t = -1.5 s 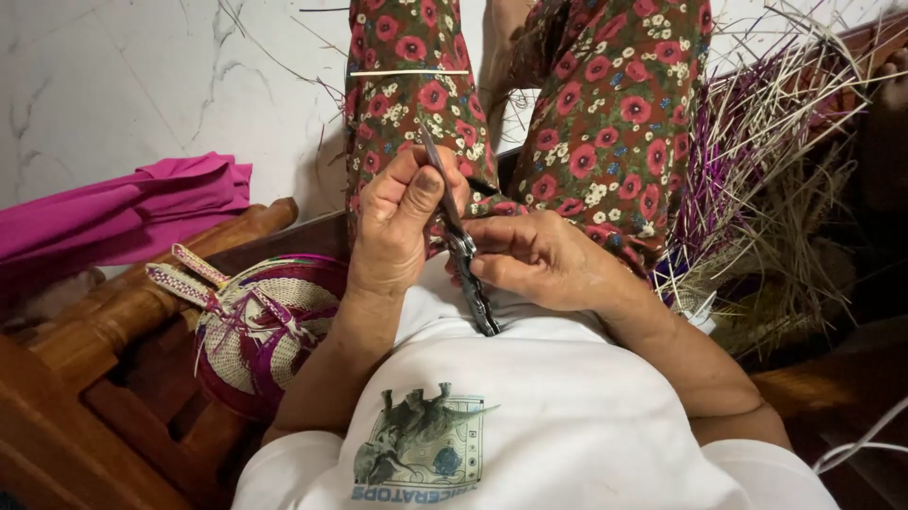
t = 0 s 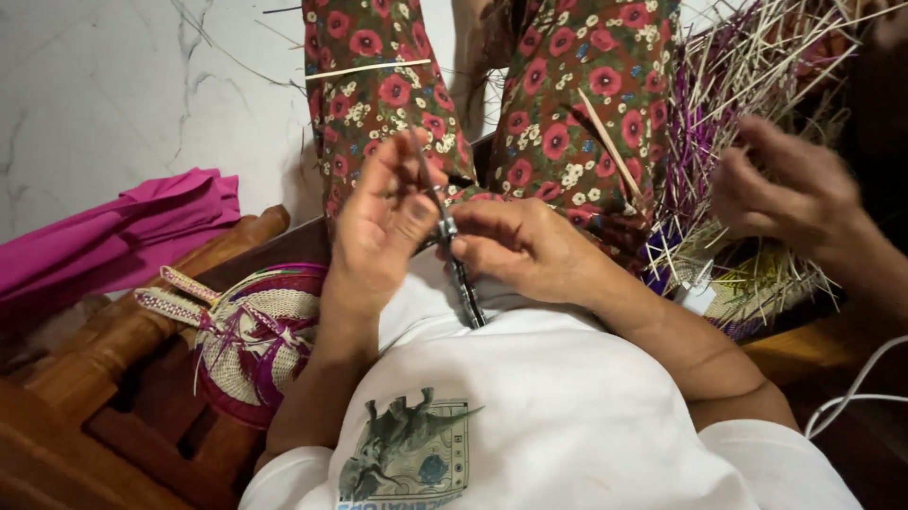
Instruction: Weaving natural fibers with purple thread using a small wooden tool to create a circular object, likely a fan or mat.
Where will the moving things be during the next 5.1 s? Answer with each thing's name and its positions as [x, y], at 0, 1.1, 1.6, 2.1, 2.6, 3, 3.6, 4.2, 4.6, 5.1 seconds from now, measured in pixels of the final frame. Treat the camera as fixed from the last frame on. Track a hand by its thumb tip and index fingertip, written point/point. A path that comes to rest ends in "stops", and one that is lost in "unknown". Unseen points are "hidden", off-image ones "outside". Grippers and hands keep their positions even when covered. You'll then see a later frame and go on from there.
black-handled knife: [447, 229] [733, 125] [794, 142] hidden hidden hidden hidden hidden hidden hidden
small pointed wooden tool: [609, 142] [609, 142] [576, 124] [497, 198] [467, 89] hidden hidden outside hidden hidden
round purple and cream woven fan: [267, 344] [267, 344] [267, 344] [267, 344] [258, 392] [288, 399] outside [585, 202] [620, 140] [668, 102]
left hand: [432, 201]/[422, 137] [533, 157]/[555, 128] [541, 130]/[538, 127] [477, 201]/[458, 196] [221, 320]/[210, 319] [282, 344]/[259, 354] outside [422, 62]/outside outside outside
right hand: [453, 246]/[431, 232] [764, 104]/[746, 74] [864, 106]/[860, 64] [591, 128]/[570, 89] [478, 116]/[464, 111] [430, 136]/[414, 128] [533, 72]/[530, 53] outside outside outside/[625, 37]

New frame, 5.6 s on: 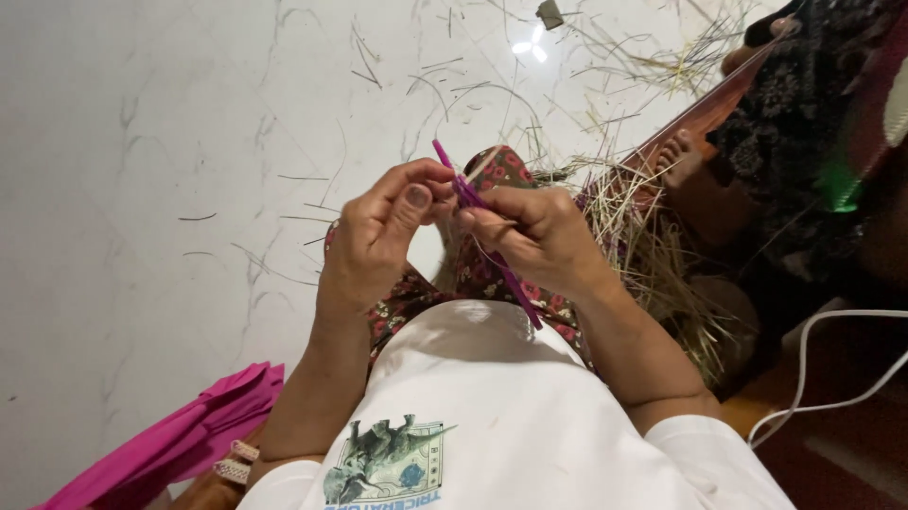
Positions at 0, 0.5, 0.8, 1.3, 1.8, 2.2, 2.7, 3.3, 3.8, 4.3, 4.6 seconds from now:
small pointed wooden tool: hidden [412, 252] [479, 266] [495, 240] [495, 265] [507, 267] [481, 256] [436, 268] [474, 235] [407, 233] [413, 254]
round purple and cream woven fan: [490, 244] [459, 218] [458, 174] [495, 225] [517, 213] [507, 217] [482, 224] [432, 230] [466, 220] [468, 212] [468, 211]
left hand: [428, 194]/[447, 170] [407, 177]/[398, 152] [358, 173]/[355, 142] [443, 217]/[450, 191] [455, 239]/[462, 210] [437, 241]/[449, 212] [416, 233]/[421, 216] [367, 219]/[375, 209] [386, 227]/[385, 218] [360, 218]/[363, 222] [359, 224]/[364, 227]
right hand: [465, 217]/[464, 231] [405, 223]/[406, 201] [444, 253]/[435, 217] [467, 217]/[456, 180] [484, 239]/[473, 264] [456, 261]/[462, 252] [435, 252]/[433, 240] [396, 257]/[392, 234] [410, 235]/[390, 219] [416, 239]/[405, 243] [394, 266]/[389, 263]

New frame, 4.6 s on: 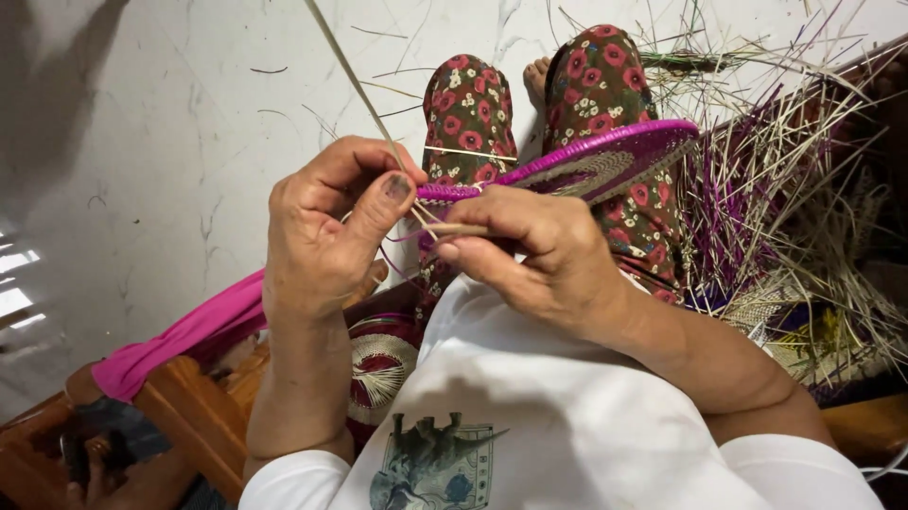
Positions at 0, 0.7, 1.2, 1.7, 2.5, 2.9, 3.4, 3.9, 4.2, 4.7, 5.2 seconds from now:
small pointed wooden tool: [475, 229] [452, 260] [503, 247] [519, 251] [718, 279] [718, 285] [605, 259] [512, 312] [476, 313] [465, 256] [439, 233]
round purple and cream woven fan: [570, 173] [573, 177] [578, 176] [565, 184] [598, 241] [602, 241] [552, 237] [585, 183] [583, 172] [565, 163] [562, 167]
left hand: [404, 178]/[413, 176] [411, 180]/[416, 179] [402, 191]/[415, 189] [393, 225]/[453, 212] [582, 281]/[614, 253] [588, 301]/[623, 256] [487, 261]/[513, 210] [432, 214]/[447, 213] [413, 211]/[421, 213] [371, 201]/[380, 197] [378, 217]/[393, 215]
right hand: [445, 247]/[440, 234] [433, 255]/[426, 230] [477, 242]/[473, 212] [483, 246]/[480, 216] [642, 270]/[634, 241] [644, 274]/[636, 238] [543, 249]/[546, 223] [478, 284]/[459, 250] [455, 282]/[424, 269] [472, 270]/[459, 241] [455, 242]/[432, 206]

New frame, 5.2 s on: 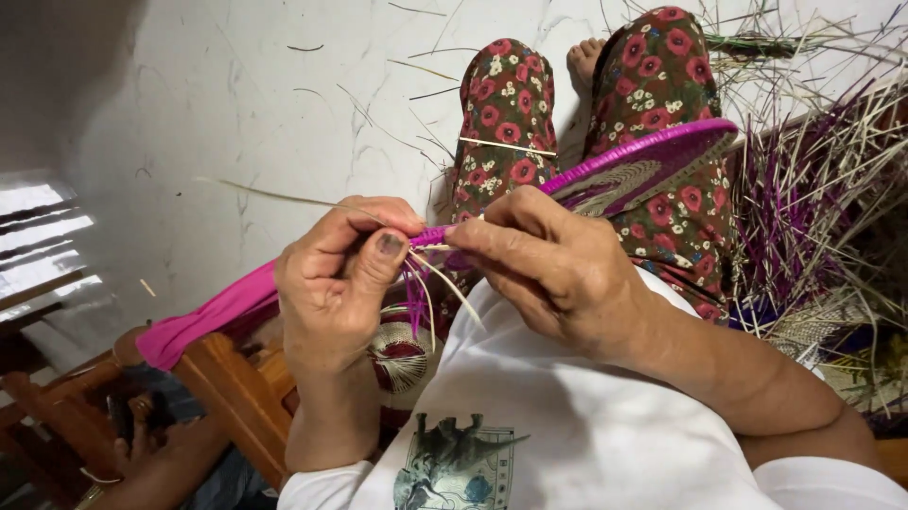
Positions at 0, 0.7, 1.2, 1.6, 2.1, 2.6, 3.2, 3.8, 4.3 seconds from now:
small pointed wooden tool: [461, 249] hidden hidden [608, 259] hidden hidden hidden [494, 361] [521, 338]
round purple and cream woven fan: [603, 184] [614, 175] [612, 179] [614, 182] [623, 185] [629, 188] [619, 220] [597, 230] [612, 222]
left hand: [397, 232]/[414, 226] [405, 228]/[417, 219] [412, 235]/[422, 225] [416, 236]/[431, 233] [418, 249]/[434, 236] [408, 262]/[439, 243] [437, 293]/[449, 273] [434, 305]/[431, 270] [418, 281]/[410, 267]
right hand: [478, 259]/[455, 222] [486, 250]/[463, 223] [502, 251]/[456, 228] [509, 259]/[464, 237] [499, 264]/[464, 239] [510, 272]/[474, 245] [482, 306]/[471, 259] [465, 328]/[443, 328] [453, 362]/[422, 347]

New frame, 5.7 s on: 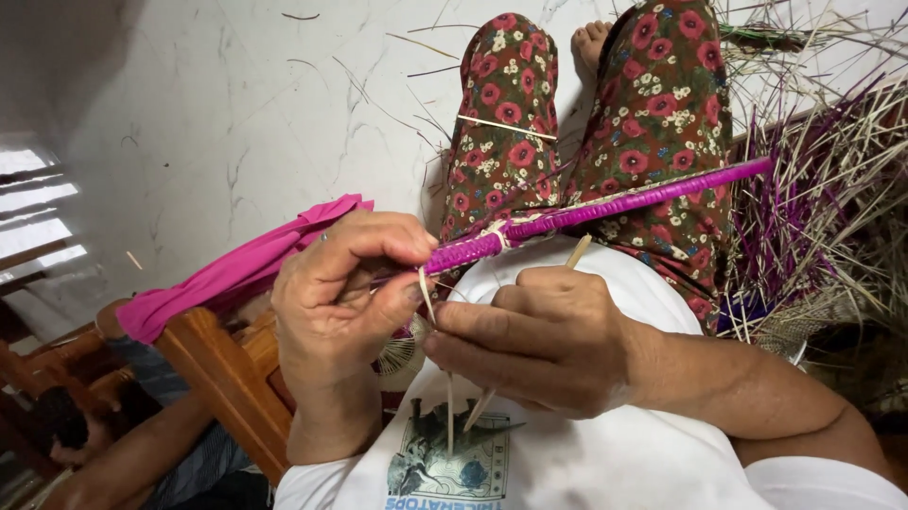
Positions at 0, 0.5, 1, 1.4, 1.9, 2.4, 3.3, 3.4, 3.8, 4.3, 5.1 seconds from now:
small pointed wooden tool: [525, 333] [539, 369] hidden hidden hidden hidden [477, 260] [479, 263] [475, 268] [470, 275] [468, 273]
round purple and cream woven fan: [621, 204] [594, 232] [581, 227] [576, 226] [582, 222] [592, 206] [591, 211] [595, 213] [614, 210] [617, 217] [622, 212]
left hand: [421, 275]/[417, 253] [417, 292]/[435, 277] [412, 274]/[426, 263] [414, 273]/[428, 260] [428, 270]/[437, 261] [431, 256]/[443, 245] [402, 280]/[435, 241] [410, 276]/[445, 244] [419, 305]/[480, 287] [411, 321]/[394, 322] [386, 278]/[378, 279]
right hand: [458, 356]/[433, 340] [458, 444]/[444, 402] [493, 291]/[472, 256] [483, 287]/[463, 260] [496, 301]/[468, 261] [491, 270]/[475, 242] [461, 273]/[465, 238] [463, 274]/[468, 242] [473, 280]/[469, 248] [458, 286]/[466, 252] [459, 279]/[466, 250]

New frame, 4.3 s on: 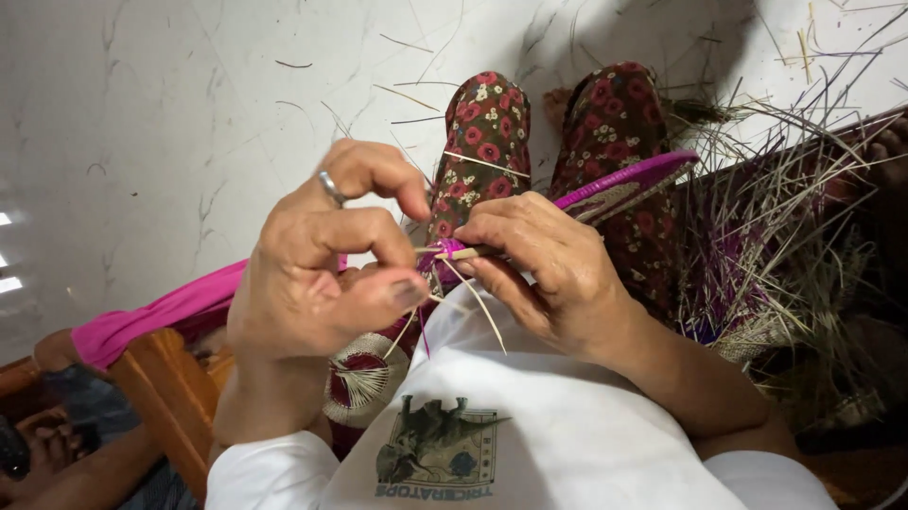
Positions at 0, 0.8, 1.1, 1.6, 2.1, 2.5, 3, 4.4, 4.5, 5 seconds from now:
small pointed wooden tool: [468, 254] [466, 252] [464, 250] [464, 253] [462, 254] [464, 256] [464, 256] [466, 267] [468, 269] [516, 279]
left hand: [423, 280]/[406, 283] [401, 245]/[389, 252] [392, 240]/[382, 255] [399, 248]/[389, 253] [397, 249]/[388, 254] [403, 254]/[398, 249] [395, 256]/[387, 256] [402, 279]/[403, 264] [406, 278]/[407, 257] [432, 272]/[430, 257]
right hand: [457, 263]/[466, 233] [458, 258]/[466, 232] [458, 258]/[464, 229] [457, 260]/[464, 230] [456, 262]/[462, 229] [460, 266]/[465, 232] [457, 265]/[460, 235] [460, 275]/[461, 240] [463, 275]/[461, 241] [471, 294]/[470, 258]

